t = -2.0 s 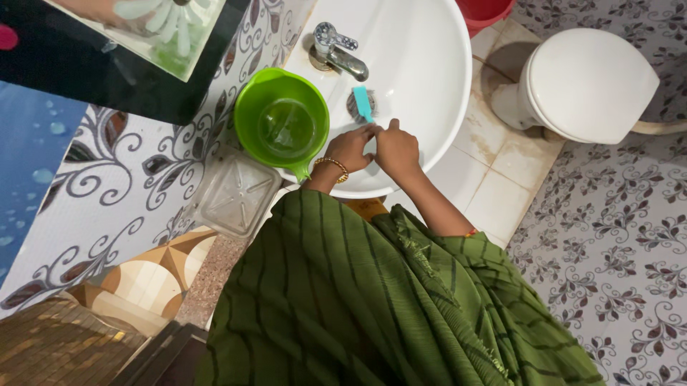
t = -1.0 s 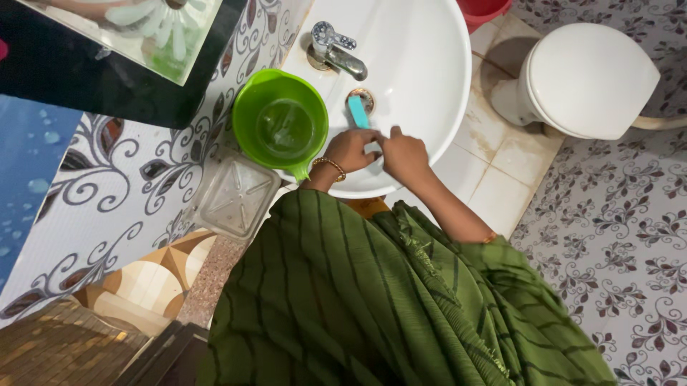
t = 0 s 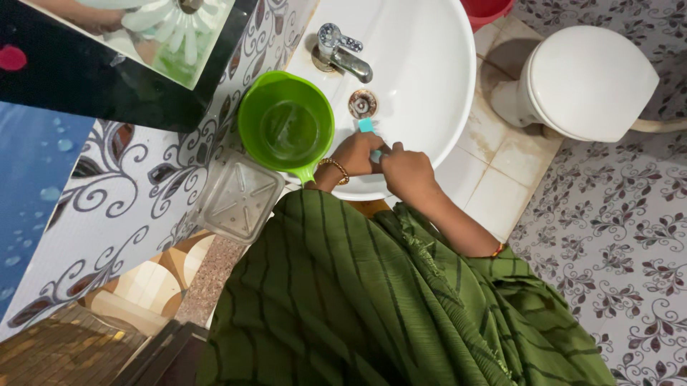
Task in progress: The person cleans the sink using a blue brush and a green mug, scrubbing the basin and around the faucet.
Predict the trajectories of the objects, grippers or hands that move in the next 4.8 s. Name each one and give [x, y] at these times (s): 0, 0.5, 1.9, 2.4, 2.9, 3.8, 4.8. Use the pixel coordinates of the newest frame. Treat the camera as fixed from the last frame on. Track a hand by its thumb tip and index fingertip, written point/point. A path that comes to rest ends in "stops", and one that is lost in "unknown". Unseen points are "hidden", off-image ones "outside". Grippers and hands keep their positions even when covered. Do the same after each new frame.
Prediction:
blue scrub brush: [368, 129] [375, 137] [371, 120] [371, 123] [368, 127] [370, 114] [370, 117]
left hand: [384, 169]/[385, 152] [384, 171]/[385, 157] [377, 169]/[382, 138] [382, 159]/[384, 144] [382, 162]/[383, 147] [376, 162]/[381, 125] [374, 163]/[381, 136]
right hand: [395, 171]/[392, 165] [399, 181]/[393, 168] [389, 156]/[385, 139] [396, 159]/[389, 145] [394, 162]/[386, 150] [389, 149]/[383, 129] [391, 154]/[384, 134]

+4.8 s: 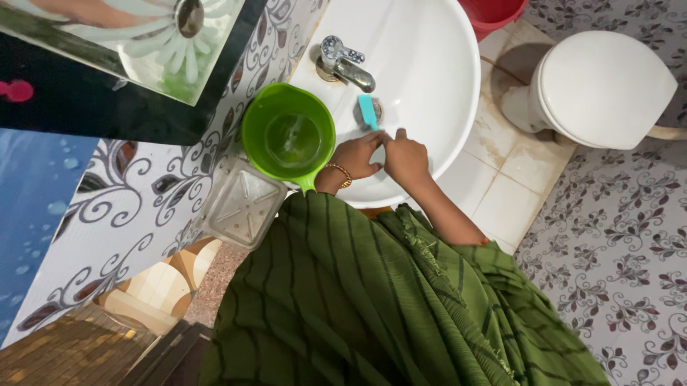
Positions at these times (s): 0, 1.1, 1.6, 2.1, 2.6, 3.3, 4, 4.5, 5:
blue scrub brush: [372, 122] [373, 132] [376, 133] [377, 131] [376, 129] [371, 132] [377, 130] [373, 127] [377, 136]
right hand: [394, 159]/[388, 139] [398, 164]/[388, 145] [402, 173]/[396, 163] [401, 166]/[395, 154] [398, 159]/[390, 144] [400, 174]/[394, 163] [400, 162]/[394, 151] [398, 159]/[392, 147] [400, 168]/[392, 151]

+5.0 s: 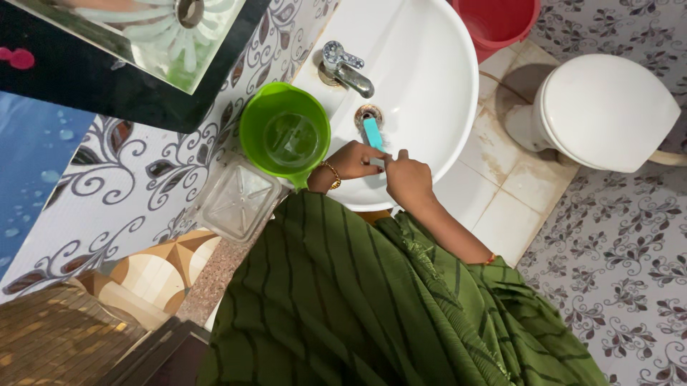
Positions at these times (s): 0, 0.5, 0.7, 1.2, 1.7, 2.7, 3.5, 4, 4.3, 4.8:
blue scrub brush: [376, 142] [372, 142] [372, 127] [376, 142] [400, 162] [477, 110] [660, 90] [588, 89] [629, 58] [555, 6]
left hand: [378, 173]/[387, 155] [375, 169]/[383, 156] [375, 174]/[385, 139] [389, 184]/[395, 156] [404, 172]/[402, 156] [384, 138]/[371, 119] outside outside/[618, 355] outside outside
right hand: [397, 174]/[390, 157] [392, 176]/[388, 164] [392, 156]/[383, 142] [389, 183]/[390, 165] [411, 180]/[406, 162] [474, 93]/[470, 83] [631, 116]/[641, 87] [564, 110]/[570, 90] [624, 71]/[612, 55] [531, 36]/[537, 2]

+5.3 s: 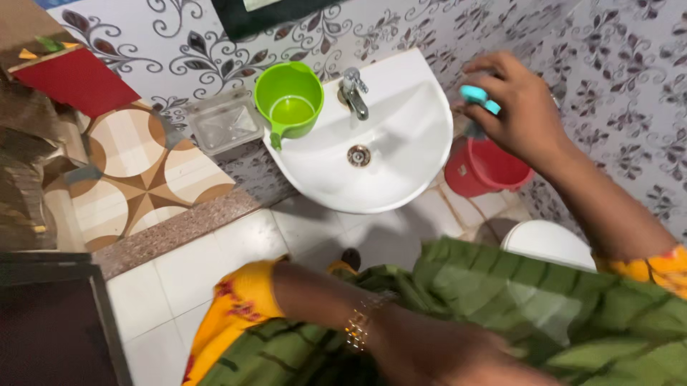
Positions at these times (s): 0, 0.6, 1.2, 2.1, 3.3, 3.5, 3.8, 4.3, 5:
blue scrub brush: [478, 100] [396, 171] [385, 173] [356, 195] [350, 199] [348, 171] [355, 200] stops
left hand: outside [404, 298]/[403, 298] [399, 177]/[399, 166] [377, 226]/[375, 222] [379, 220]/[375, 218] [374, 204]/[370, 201] [390, 229]/[384, 229] [393, 217]/[387, 210] [389, 229]/[389, 216]
right hand: [459, 111]/[467, 86] [390, 170]/[389, 161] [390, 173]/[387, 166] [372, 203]/[362, 191] [373, 200]/[361, 190] [365, 184]/[354, 174] [384, 207]/[369, 198] [376, 196]/[365, 189] [360, 200]/[368, 197]

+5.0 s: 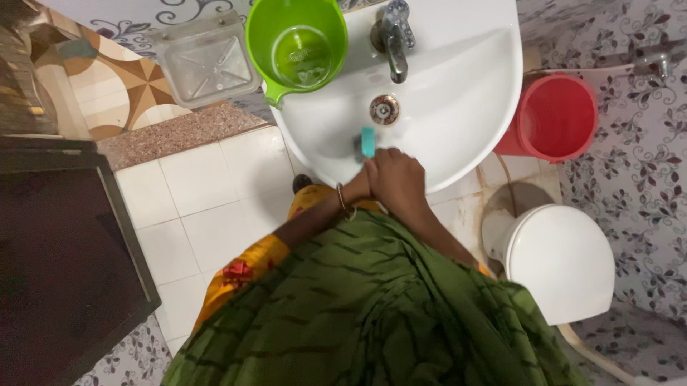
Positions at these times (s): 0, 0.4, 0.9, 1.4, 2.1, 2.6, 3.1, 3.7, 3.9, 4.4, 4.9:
blue scrub brush: [368, 149] [372, 115] [372, 110] [375, 117] [384, 113] [377, 115] [375, 117] [369, 115] [390, 142] [374, 136] [360, 122]
left hand: [398, 186]/[403, 170] [399, 156]/[404, 139] [404, 140]/[405, 130] [417, 155]/[414, 141] [415, 155]/[410, 152] [409, 149]/[409, 139] [414, 155]/[414, 149] [407, 137]/[406, 124] [426, 156]/[423, 146] [424, 149]/[420, 145] [410, 141]/[403, 131]
right hand: [367, 163]/[378, 159] [369, 129]/[383, 130] [366, 121]/[385, 121] [388, 144]/[397, 133] [381, 141]/[398, 133] [384, 141]/[393, 134] [375, 139]/[391, 131] [376, 127]/[392, 120] [390, 161]/[410, 151] [394, 142]/[406, 133] [384, 130]/[394, 121]

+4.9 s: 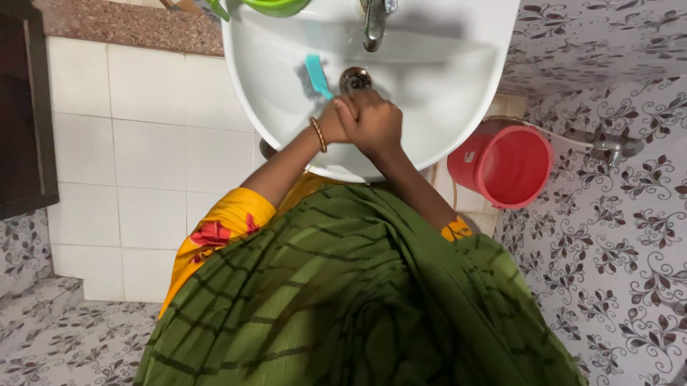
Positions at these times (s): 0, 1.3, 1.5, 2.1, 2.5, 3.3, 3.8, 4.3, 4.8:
blue scrub brush: [322, 87] [329, 130] [319, 103] [319, 103] [329, 126] [321, 75] [323, 106] [326, 121] [330, 132]
left hand: [368, 130]/[366, 117] [378, 153]/[383, 140] [367, 138]/[370, 124] [363, 133]/[363, 124] [372, 156]/[373, 151] [365, 125]/[353, 119] [375, 138]/[369, 126] [374, 151]/[375, 136] [374, 161]/[368, 155]
right hand: [335, 104]/[350, 99] [341, 138]/[363, 137] [324, 113]/[345, 113] [325, 115]/[345, 114] [341, 134]/[362, 132] [334, 95]/[347, 88] [336, 115]/[351, 111] [329, 140]/[348, 132] [349, 148]/[361, 140]

